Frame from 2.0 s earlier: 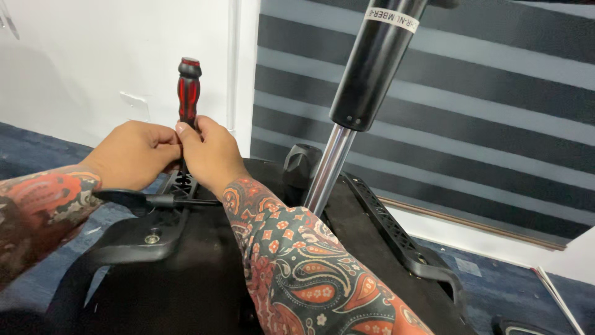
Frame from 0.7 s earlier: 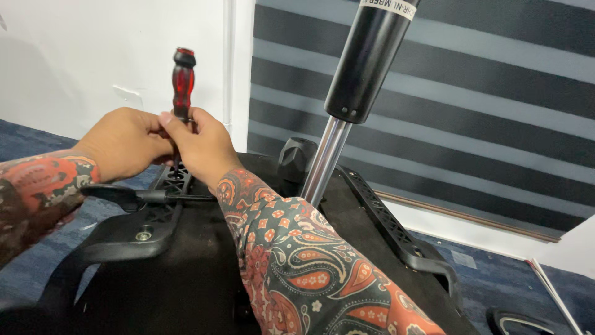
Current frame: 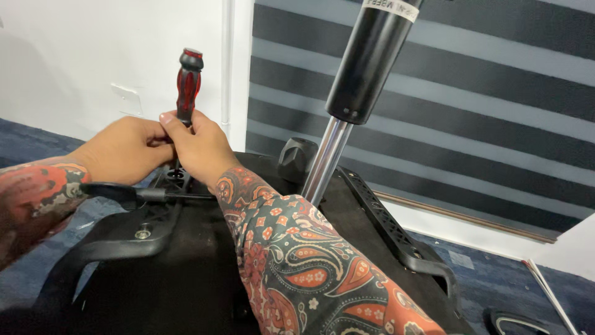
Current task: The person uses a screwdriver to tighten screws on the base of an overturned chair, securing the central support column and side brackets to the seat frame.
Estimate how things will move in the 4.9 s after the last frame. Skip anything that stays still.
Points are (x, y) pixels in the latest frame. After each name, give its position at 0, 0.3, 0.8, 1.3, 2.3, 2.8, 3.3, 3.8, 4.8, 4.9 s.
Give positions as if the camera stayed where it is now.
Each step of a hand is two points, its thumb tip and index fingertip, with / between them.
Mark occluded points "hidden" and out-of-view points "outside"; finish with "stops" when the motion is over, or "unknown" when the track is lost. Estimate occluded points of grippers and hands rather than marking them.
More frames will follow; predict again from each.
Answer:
red and black screwdriver: (185, 110) (182, 111) (173, 108) (174, 108) (181, 110) (180, 110) (180, 110) (174, 109) (204, 110) (205, 108)
left hand: (175, 150)/(173, 151) (171, 150)/(170, 147) (174, 151)/(171, 152) (172, 156)/(172, 152) (174, 163)/(169, 166) (179, 164)/(173, 166) (178, 167)/(172, 167) (177, 167)/(173, 168) (174, 172)/(178, 170) (171, 172)/(177, 170)
right hand: (162, 116)/(166, 121) (158, 123)/(163, 125) (162, 129)/(172, 141) (162, 135)/(175, 144) (169, 139)/(181, 152) (163, 137)/(173, 141) (165, 139)/(175, 144) (165, 140)/(172, 144) (184, 132)/(186, 129) (186, 131)/(189, 132)

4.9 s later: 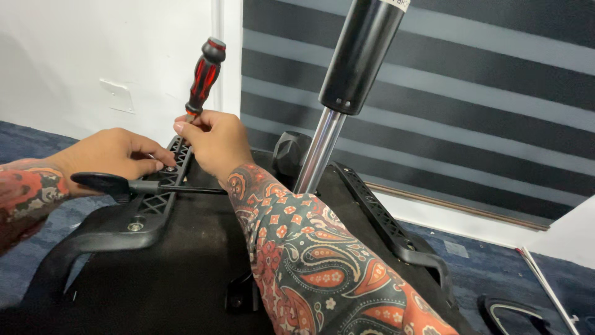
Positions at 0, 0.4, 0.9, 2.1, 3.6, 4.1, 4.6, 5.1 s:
red and black screwdriver: (195, 102) (186, 106) (170, 107) (161, 103) (163, 102) (173, 105) (177, 109) (186, 104)
left hand: (161, 168)/(168, 166) (160, 167)/(159, 168) (163, 152)/(171, 149) (165, 158)/(160, 148) (163, 154)/(155, 143) (166, 155)/(159, 143) (162, 159)/(159, 144) (168, 171)/(168, 165)
right hand: (176, 126)/(179, 127) (169, 133)/(171, 138) (157, 137)/(167, 140) (154, 141)/(161, 116) (153, 138)/(166, 114) (160, 136)/(175, 120) (161, 137)/(174, 119) (174, 123)/(176, 107)

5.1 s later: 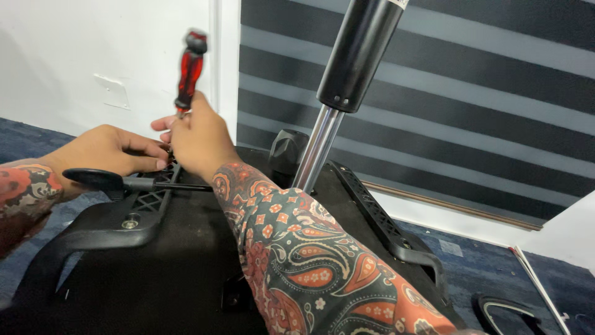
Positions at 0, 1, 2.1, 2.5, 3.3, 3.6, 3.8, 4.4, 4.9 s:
red and black screwdriver: (184, 98) (203, 106) (207, 110) (209, 110) (213, 113) (213, 111) (214, 109) (228, 117) (229, 118)
left hand: (166, 165)/(166, 159) (171, 167)/(170, 165) (181, 163)/(172, 160) (176, 165)/(172, 161) (174, 164)/(167, 161) (172, 161)/(176, 159) (174, 161)/(163, 162) (174, 157)/(167, 157) (171, 151)/(150, 162)
right hand: (171, 116)/(173, 101) (189, 125)/(192, 118) (193, 125)/(195, 122) (194, 124)/(198, 121) (196, 127)/(201, 123) (194, 126)/(202, 124) (196, 122)/(203, 122) (210, 130)/(217, 127) (212, 130)/(218, 128)

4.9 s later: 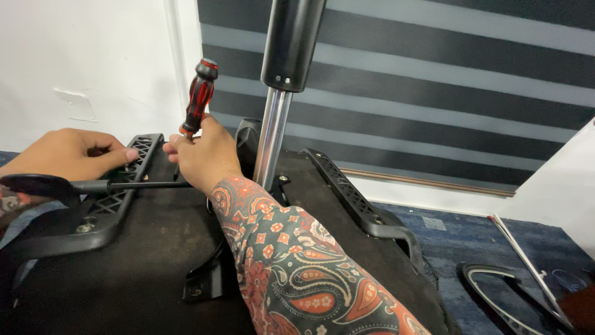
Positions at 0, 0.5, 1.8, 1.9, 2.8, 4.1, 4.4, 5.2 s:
red and black screwdriver: (192, 119) (191, 121) (283, 132) (298, 134) (355, 157) (353, 160) (359, 151) (354, 162)
small silver screw: hidden hidden (229, 187) (239, 200) (323, 251) hidden hidden hidden
left hand: (135, 160)/(114, 173) (132, 165)/(120, 167) (231, 191)/(227, 187) (245, 209)/(239, 202) (332, 244)/(318, 240) (336, 258)/(322, 245) (339, 257)/(328, 238) (336, 254)/(336, 234)
right hand: (175, 134)/(183, 131) (174, 137)/(181, 134) (258, 145)/(260, 140) (278, 151)/(281, 150) (339, 149)/(339, 171) (338, 153)/(339, 177) (343, 152)/(345, 166) (340, 165)/(337, 170)

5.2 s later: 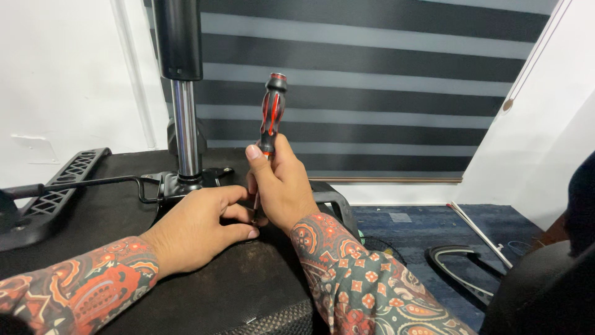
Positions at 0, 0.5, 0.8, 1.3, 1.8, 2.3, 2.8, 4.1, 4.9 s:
red and black screwdriver: (267, 145) (252, 146) (251, 146) (244, 145) (241, 146) (244, 145) (255, 147) (253, 147) (236, 151)
left hand: (258, 229)/(261, 213) (258, 213)/(250, 217) (255, 212)/(246, 226) (252, 211)/(247, 219) (255, 212)/(257, 207) (255, 210)/(253, 215) (253, 214)/(251, 214) (256, 204)/(260, 205) (254, 209)/(254, 210)
right hand: (251, 148)/(255, 156) (235, 162)/(247, 166) (238, 170)/(246, 189) (241, 178)/(241, 189) (238, 186)/(246, 192) (243, 176)/(238, 179) (239, 182)/(247, 186) (237, 182)/(253, 189) (237, 181)/(239, 185)

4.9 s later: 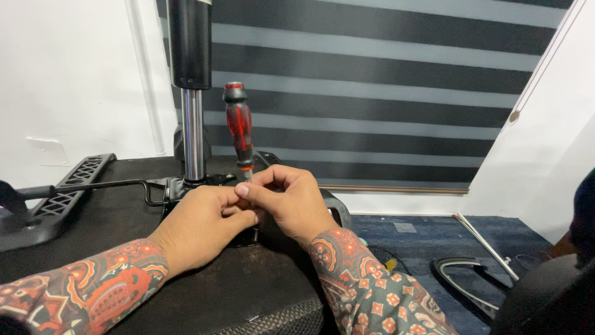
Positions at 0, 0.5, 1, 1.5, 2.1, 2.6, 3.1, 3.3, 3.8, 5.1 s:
small silver screw: (256, 235) (255, 235) (252, 234) (248, 234) (246, 234) stops
left hand: (261, 216)/(260, 217) (259, 217)/(253, 225) (262, 213)/(260, 214) (255, 213)/(257, 216) (249, 213)/(249, 219) (250, 211)/(246, 218) (248, 210)/(247, 218) (251, 208)/(242, 221) (249, 210)/(245, 219) (247, 212)/(233, 227)

